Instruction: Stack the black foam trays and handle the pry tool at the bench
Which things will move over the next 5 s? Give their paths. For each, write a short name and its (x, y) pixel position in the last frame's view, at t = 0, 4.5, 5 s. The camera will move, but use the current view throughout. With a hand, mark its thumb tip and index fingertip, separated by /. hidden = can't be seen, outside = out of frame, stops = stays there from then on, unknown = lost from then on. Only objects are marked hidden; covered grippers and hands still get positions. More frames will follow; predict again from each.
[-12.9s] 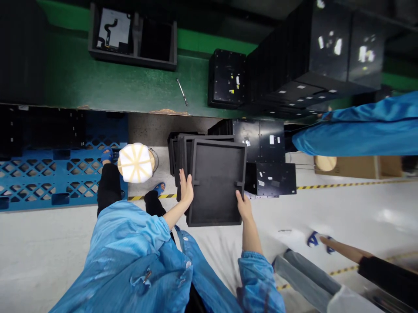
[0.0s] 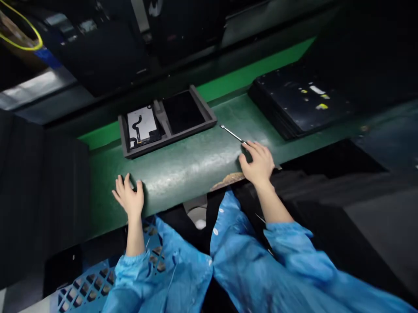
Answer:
thin metal pry tool: (236, 137) (182, 163) (183, 163)
left hand: (138, 182)/(128, 175) (163, 177)/(165, 171) (165, 176)/(166, 171)

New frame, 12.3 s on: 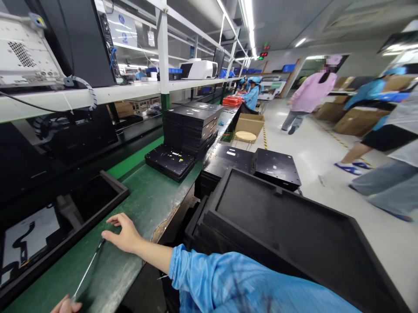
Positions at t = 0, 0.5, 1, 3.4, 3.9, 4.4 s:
thin metal pry tool: (89, 267) (84, 272) (87, 267) (90, 278) (89, 278) (86, 267)

